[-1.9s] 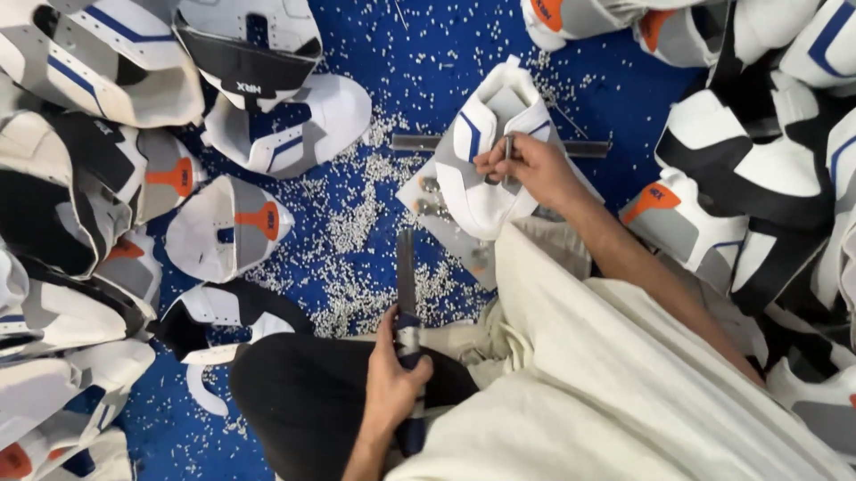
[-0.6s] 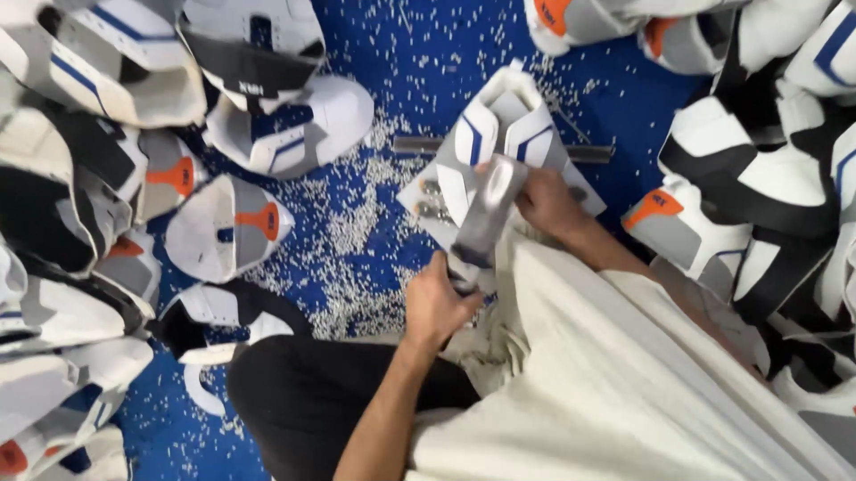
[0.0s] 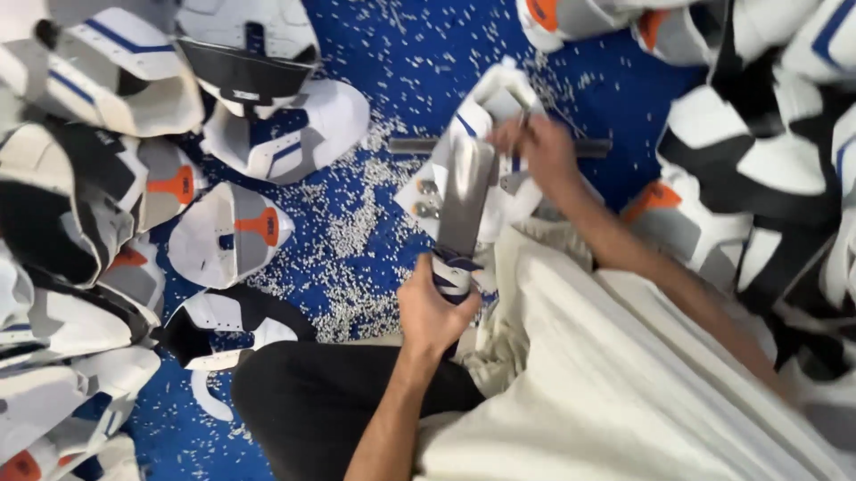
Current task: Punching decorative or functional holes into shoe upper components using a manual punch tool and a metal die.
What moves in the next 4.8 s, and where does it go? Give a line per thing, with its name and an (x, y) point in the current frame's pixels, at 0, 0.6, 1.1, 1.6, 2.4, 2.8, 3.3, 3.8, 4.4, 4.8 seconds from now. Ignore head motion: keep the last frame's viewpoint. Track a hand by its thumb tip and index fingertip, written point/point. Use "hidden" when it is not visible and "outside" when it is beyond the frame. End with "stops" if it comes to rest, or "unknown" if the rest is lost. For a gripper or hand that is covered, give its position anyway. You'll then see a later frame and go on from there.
flat metal striker bar with wrapped handle: (457, 247) (446, 271) (432, 252) (436, 257) (436, 264) (361, 431) (398, 352) (420, 299) (409, 325) (414, 264)
small metal hole punch: (522, 134) (517, 113) (522, 100) (546, 95) (485, 155) (478, 147) (484, 131) (484, 124) (482, 117) (490, 94)
left hand: (474, 282)/(448, 265) (478, 290)/(443, 262) (465, 287)/(433, 271) (456, 288)/(433, 272) (452, 298)/(426, 278) (446, 369)/(388, 356) (462, 311)/(425, 296) (459, 290)/(422, 280) (451, 270)/(427, 263) (451, 291)/(411, 280)
right hand: (511, 129)/(510, 146) (511, 106)/(504, 116) (517, 88)/(510, 99) (550, 82)/(536, 92) (472, 157)/(466, 160) (470, 145)/(465, 151) (477, 124)/(470, 130) (477, 118)/(473, 123) (471, 121)/(467, 121) (480, 87)/(474, 93)

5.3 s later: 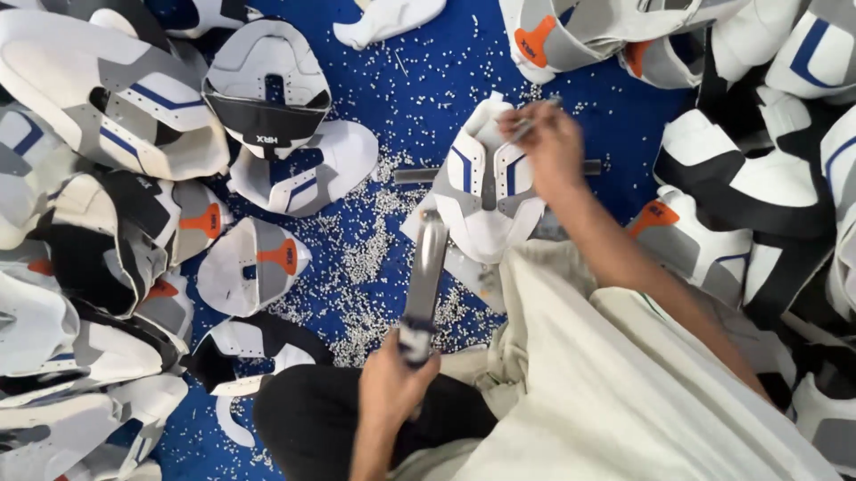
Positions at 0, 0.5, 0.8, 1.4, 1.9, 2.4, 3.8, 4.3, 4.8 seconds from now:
flat metal striker bar with wrapped handle: (419, 321) (428, 343) (428, 343) (428, 343) (428, 343) (428, 343) (427, 324) (426, 347) (433, 315)
small metal hole punch: (532, 120) (556, 129) (564, 49) (520, 263) (510, 204) hidden (516, 169) (500, 191) (497, 210)
white and grey shoe upper with blue stripes: (490, 180) (487, 101) hidden hidden hidden hidden hidden hidden hidden
white and grey shoe upper with blue stripes: (555, 37) (555, 37) (577, 8) (455, 229) (458, 222) (467, 131) (486, 183) stops
left hand: (436, 357)/(409, 342) (442, 151)/(424, 128) (382, 245)/(386, 242) (427, 246)/(397, 225) (432, 248)/(412, 219) (430, 172)/(440, 141) (449, 366)/(423, 314) (449, 365)/(423, 329) (479, 317)/(456, 303)
right hand: (544, 107)/(526, 114) (552, 134)/(545, 122) (553, 57)/(561, 34) (497, 275)/(499, 268) (489, 227)/(469, 183) (502, 115)/(484, 89) (506, 179)/(505, 178) (493, 198)/(491, 199) (490, 215)/(475, 199)

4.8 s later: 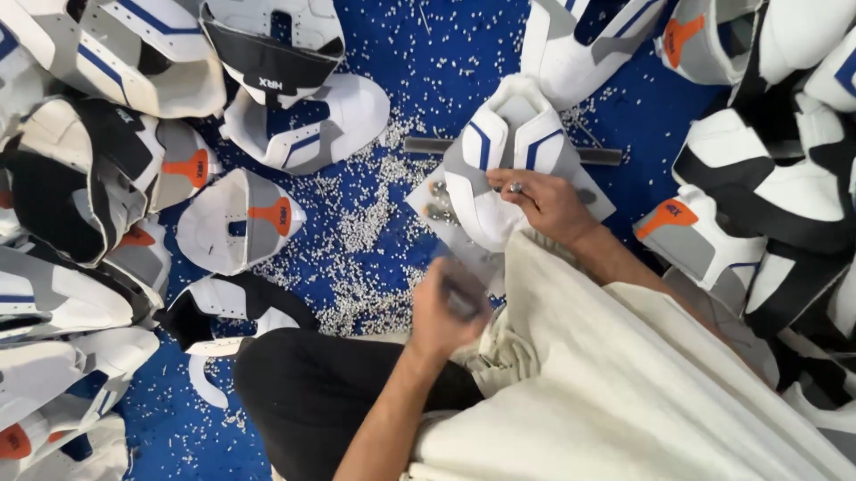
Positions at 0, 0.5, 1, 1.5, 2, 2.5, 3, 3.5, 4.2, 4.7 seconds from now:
flat metal striker bar with wrapped handle: (457, 291) (432, 310) (468, 263) (476, 257) (468, 248) (477, 245) (426, 388) (433, 263) (449, 260) (393, 396)
small metal hole punch: (515, 188) (523, 153) (539, 143) (539, 145) (540, 118) (540, 124) (534, 117) (518, 128) (491, 163) (493, 150)
left hand: (488, 297)/(466, 280) (472, 334)/(433, 303) (487, 303)/(462, 283) (490, 298)/(466, 274) (482, 289)/(457, 271) (487, 279)/(463, 261) (490, 336)/(434, 326) (458, 299)/(434, 287) (461, 296)/(435, 282) (457, 338)/(413, 337)
right hand: (507, 193)/(493, 174) (515, 159)/(508, 166) (531, 135)/(521, 148) (526, 140)/(518, 153) (534, 117)/(523, 133) (524, 122)/(512, 125) (523, 111)/(519, 114) (516, 119)/(513, 120) (485, 174)/(472, 164) (484, 148)/(482, 154)

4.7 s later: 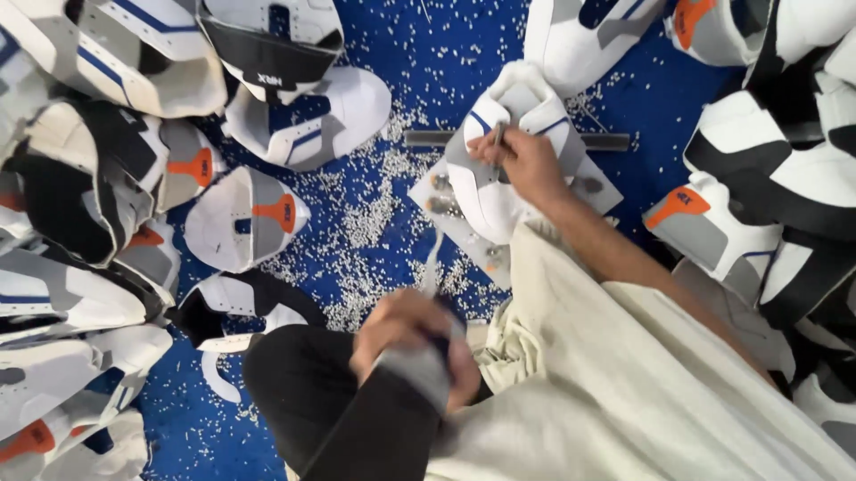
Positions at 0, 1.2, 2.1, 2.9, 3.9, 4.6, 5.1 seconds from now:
flat metal striker bar with wrapped handle: (395, 401) (457, 233) (377, 416) (426, 322) stops
small metal hole punch: (498, 144) hidden (508, 90) (635, 22) (594, 153) (587, 135) (584, 127)
white and grey shoe upper with blue stripes: (584, 32) (584, 32) (584, 32) outside (524, 145) (509, 149) (510, 152)
left hand: (460, 340)/(415, 339) (471, 273)/(443, 250) (469, 318)/(428, 312) (450, 200)/(408, 178) (470, 148)/(484, 102) (473, 214)/(504, 202) (488, 287)/(487, 256)
right hand: (489, 142)/(486, 149) (495, 155)/(478, 134) (495, 93)/(496, 101) (602, 43)/(622, 15) (541, 197)/(540, 122) (553, 220)/(541, 177) (568, 143)/(560, 130)

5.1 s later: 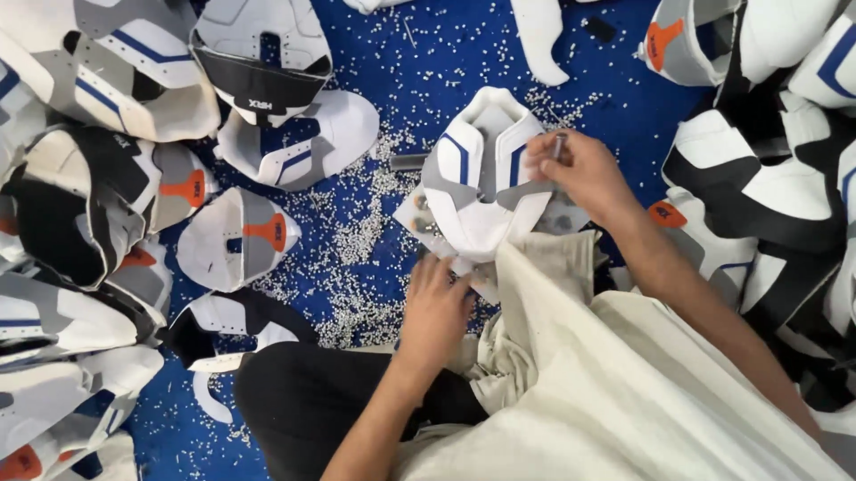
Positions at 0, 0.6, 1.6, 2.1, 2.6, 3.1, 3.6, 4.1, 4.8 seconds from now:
flat metal striker bar with wrapped handle: (417, 408) (410, 346) (419, 313) (442, 275) (450, 266) (458, 256) (446, 285) (404, 293) (411, 277)
small metal hole punch: (556, 147) (499, 175) (502, 166) (506, 173) (500, 168) (506, 154) (501, 150) (519, 114) (490, 143)
left hand: (470, 303)/(468, 272) (430, 370)/(396, 323) (458, 334)/(425, 315) (467, 306)/(441, 287) (467, 303)/(444, 285) (471, 292)/(445, 269) (466, 278)/(445, 274) (446, 321)/(403, 293) (437, 316)/(412, 303)
right hand: (543, 163)/(534, 151) (492, 182)/(491, 184) (496, 165)/(490, 169) (495, 172)/(484, 177) (503, 176)/(490, 169) (508, 160)/(487, 151) (497, 151)/(487, 148) (517, 99)/(508, 112) (486, 138)/(481, 143)

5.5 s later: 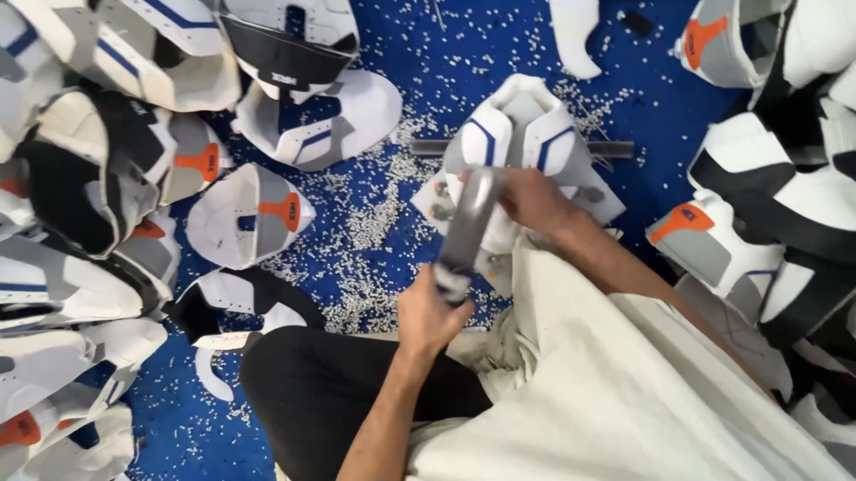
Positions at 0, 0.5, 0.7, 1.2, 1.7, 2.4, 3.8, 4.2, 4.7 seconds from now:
flat metal striker bar with wrapped handle: (457, 261) (371, 435) (446, 275) (435, 286) (448, 260) (444, 252) hidden (430, 314) hidden
small metal hole punch: (504, 144) (494, 151) (483, 177) (495, 158) (496, 151) (516, 101) (618, 120) (665, 135) (686, 136)
curved white shoe panel: (574, 33) (574, 33) (574, 33) (574, 33) (574, 33) (574, 33) (574, 33) outside outside
left hand: (467, 300)/(443, 278) (452, 376)/(396, 366) (459, 286)/(439, 278) (461, 287)/(438, 275) (470, 272)/(448, 249) (464, 282)/(437, 271) (545, 79)/(531, 41) outside outside
right hand: (487, 191)/(465, 175) (487, 150)/(481, 156) (490, 176)/(470, 167) (491, 160)/(480, 158) (493, 147)/(479, 144) (513, 91)/(502, 99) (596, 121)/(584, 117) (642, 133)/(626, 129) (661, 135)/(647, 132)

